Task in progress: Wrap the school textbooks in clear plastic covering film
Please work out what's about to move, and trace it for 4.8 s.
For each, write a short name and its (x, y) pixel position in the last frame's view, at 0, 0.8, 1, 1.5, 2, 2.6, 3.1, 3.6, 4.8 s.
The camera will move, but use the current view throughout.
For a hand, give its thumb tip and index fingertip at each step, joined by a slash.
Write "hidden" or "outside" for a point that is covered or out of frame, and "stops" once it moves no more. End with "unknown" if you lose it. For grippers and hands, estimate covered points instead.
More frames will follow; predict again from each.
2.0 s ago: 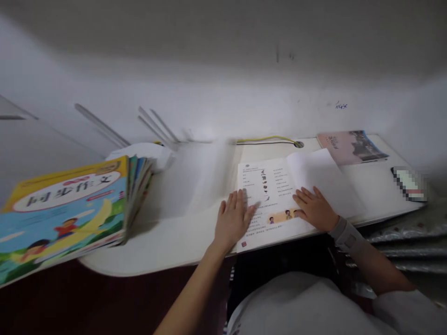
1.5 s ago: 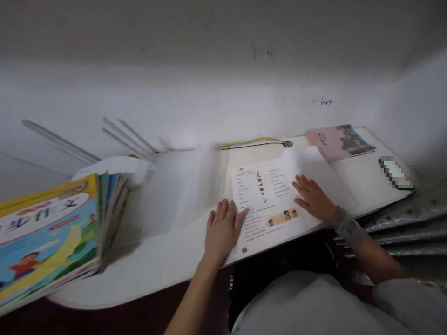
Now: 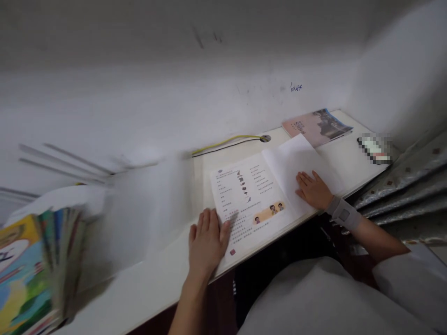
white textbook with cartoon castle cover: (267, 194) (275, 194) (274, 194) (270, 196) (288, 189) (289, 187) (307, 178) (304, 177) (302, 176)
clear plastic book cover: (248, 200) (257, 206) (257, 206) (257, 206) (257, 206) (257, 206) (257, 206) (257, 206) (249, 201)
right hand: (298, 192)/(296, 179) (274, 217)/(272, 202) (264, 231)/(267, 212) (277, 196)/(269, 197) (338, 173)/(331, 169) (320, 188)/(314, 175) (338, 168)/(331, 160) (333, 181)/(331, 170) (285, 199)/(276, 180)

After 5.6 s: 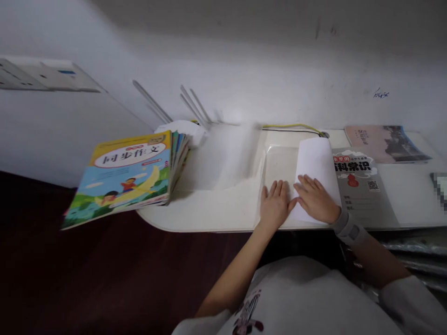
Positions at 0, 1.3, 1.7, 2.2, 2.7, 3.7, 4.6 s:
left hand: (295, 197)/(286, 183) (299, 200)/(287, 183) (298, 201)/(289, 186) (298, 203)/(292, 187) (299, 203)/(293, 187) (293, 204)/(296, 199) (297, 206)/(294, 207)
right hand: (300, 194)/(295, 183) (301, 158)/(307, 150) (298, 158)/(304, 150) (314, 197)/(308, 176) (325, 226)/(315, 208) (316, 228)/(306, 213) (313, 228)/(306, 215)

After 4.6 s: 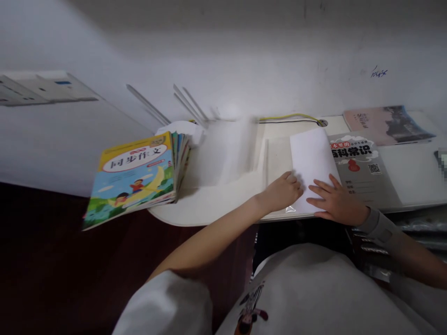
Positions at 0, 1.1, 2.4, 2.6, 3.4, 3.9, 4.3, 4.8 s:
white textbook with cartoon castle cover: (338, 175) (335, 174) (331, 174) (331, 174) (329, 174) stops
left hand: (298, 193)/(296, 195) (309, 210)/(314, 195) (316, 210)/(327, 194) (319, 214)/(325, 194) (334, 184)/(328, 164) (332, 185)/(326, 166) (334, 197)/(331, 179) (333, 193)/(325, 173)
right hand: (315, 213)/(308, 202) (326, 178)/(319, 164) (313, 158)/(311, 140) (312, 160)/(309, 142) (317, 152)/(312, 142) (315, 155)/(310, 145) stops

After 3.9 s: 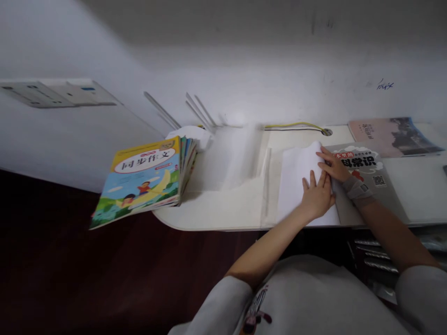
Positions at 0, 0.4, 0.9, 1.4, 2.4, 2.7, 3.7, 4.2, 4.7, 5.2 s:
white textbook with cartoon castle cover: (332, 183) (331, 184) (331, 184) (331, 184) (332, 188) (325, 193) (318, 192) (313, 193) stops
clear plastic book cover: (295, 185) (295, 185) (295, 185) (295, 185) (278, 188) (282, 193) (316, 192) stops
left hand: (335, 196)/(330, 175) (337, 208)/(335, 189) (336, 204)/(329, 182) (338, 207)/(329, 184) (261, 186)/(257, 173) (257, 187)/(257, 173) (272, 173)/(265, 165) (271, 170)/(267, 164) (318, 211)/(314, 188) (277, 166)/(275, 168)
right hand: (319, 164)/(315, 154) (319, 166)/(313, 156) (319, 164)/(315, 155) (317, 169)/(311, 161) (312, 229)/(316, 203) (322, 228)/(319, 205) (363, 176)/(357, 177) (359, 170)/(350, 175) (317, 206)/(314, 184) (347, 164)/(351, 171)

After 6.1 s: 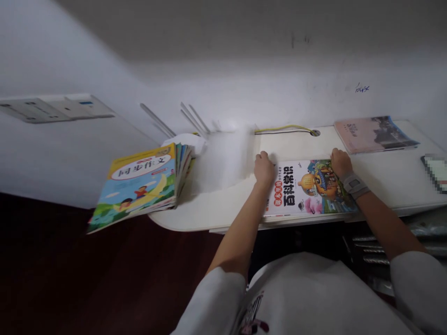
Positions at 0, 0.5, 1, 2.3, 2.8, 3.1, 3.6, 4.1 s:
left hand: (269, 162)/(269, 155) (308, 172)/(300, 162) (296, 169)/(292, 159) (271, 160)/(268, 154) (268, 155)/(266, 162) (268, 157)/(265, 166) (296, 157)/(295, 158) (299, 161)/(298, 161)
right hand: (333, 156)/(331, 155) (320, 160)/(319, 154) (312, 171)/(314, 159) (321, 165)/(321, 159) (331, 158)/(333, 161) (325, 156)/(332, 161) (325, 155)/(332, 161) (324, 159)/(324, 158)

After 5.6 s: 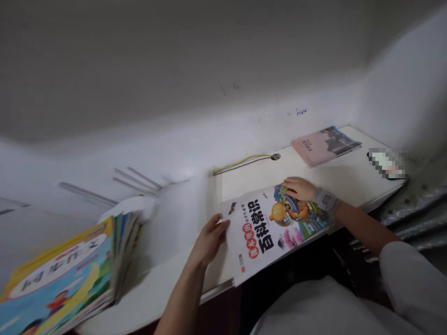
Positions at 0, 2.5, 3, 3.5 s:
white textbook with cartoon castle cover: (274, 226) (309, 151) stops
clear plastic book cover: (274, 226) (309, 151) stops
clear plastic book cover: hidden (180, 216) (179, 194) (266, 217)
left hand: (233, 221)/(228, 218) (173, 249)/(144, 247) (209, 202)/(210, 182) (308, 231)/(298, 203)

